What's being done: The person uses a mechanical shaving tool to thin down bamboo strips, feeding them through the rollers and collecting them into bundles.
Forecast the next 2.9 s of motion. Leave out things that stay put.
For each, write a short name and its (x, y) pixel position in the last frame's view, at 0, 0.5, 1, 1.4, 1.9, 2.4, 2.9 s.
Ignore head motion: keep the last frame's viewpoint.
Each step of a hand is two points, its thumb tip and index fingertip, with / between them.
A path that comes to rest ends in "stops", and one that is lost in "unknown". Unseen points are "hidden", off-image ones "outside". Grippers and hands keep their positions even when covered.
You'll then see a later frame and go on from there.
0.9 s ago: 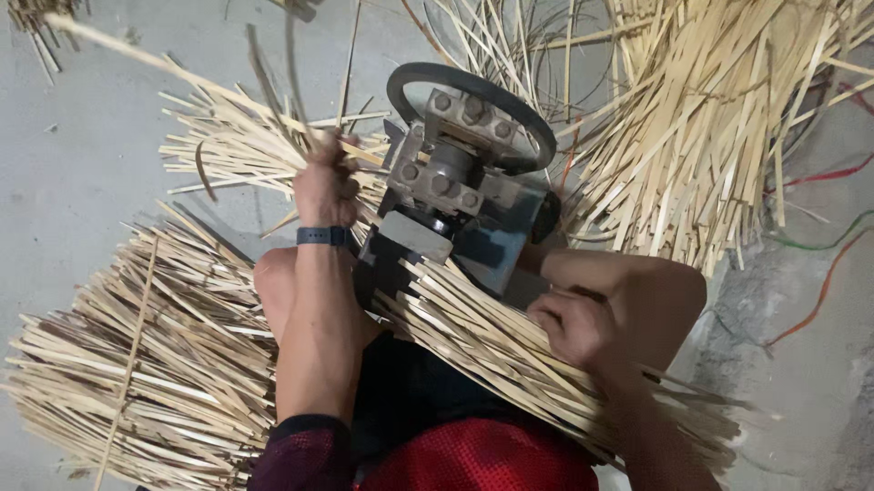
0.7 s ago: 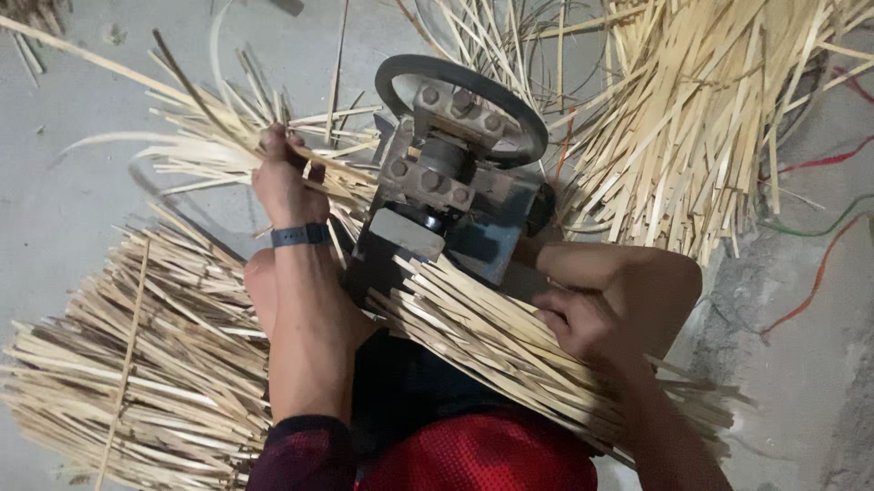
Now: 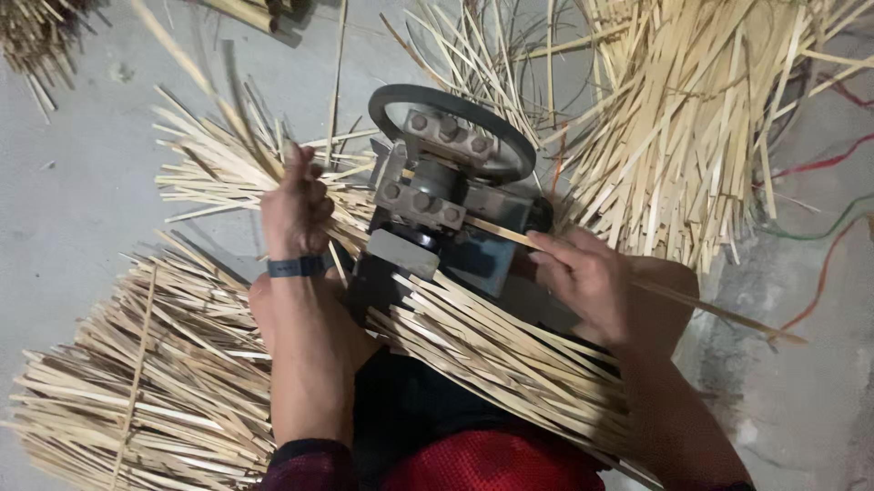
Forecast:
bunch of thin shaved bamboo strips: (253, 140) (268, 121) (195, 148) (226, 133) (276, 140) (213, 151) (201, 151)
flat bamboo strip: (621, 277) (290, 126) hidden hidden hidden hidden hidden
flat bamboo strip: hidden hidden (591, 303) (625, 285) (388, 186) hidden hidden
left hand: (285, 146)/(314, 155) (292, 139)/(335, 131) (216, 155)/(263, 152) (258, 146)/(297, 171) (313, 144)/(338, 142) (240, 144)/(274, 144) (241, 145)/(270, 149)
right hand: (542, 257)/(533, 242) (522, 316)/(526, 300) (584, 304)/(574, 296) (548, 253)/(543, 253) (569, 282)/(568, 269) (532, 342)/(540, 324) (594, 282)/(597, 264)

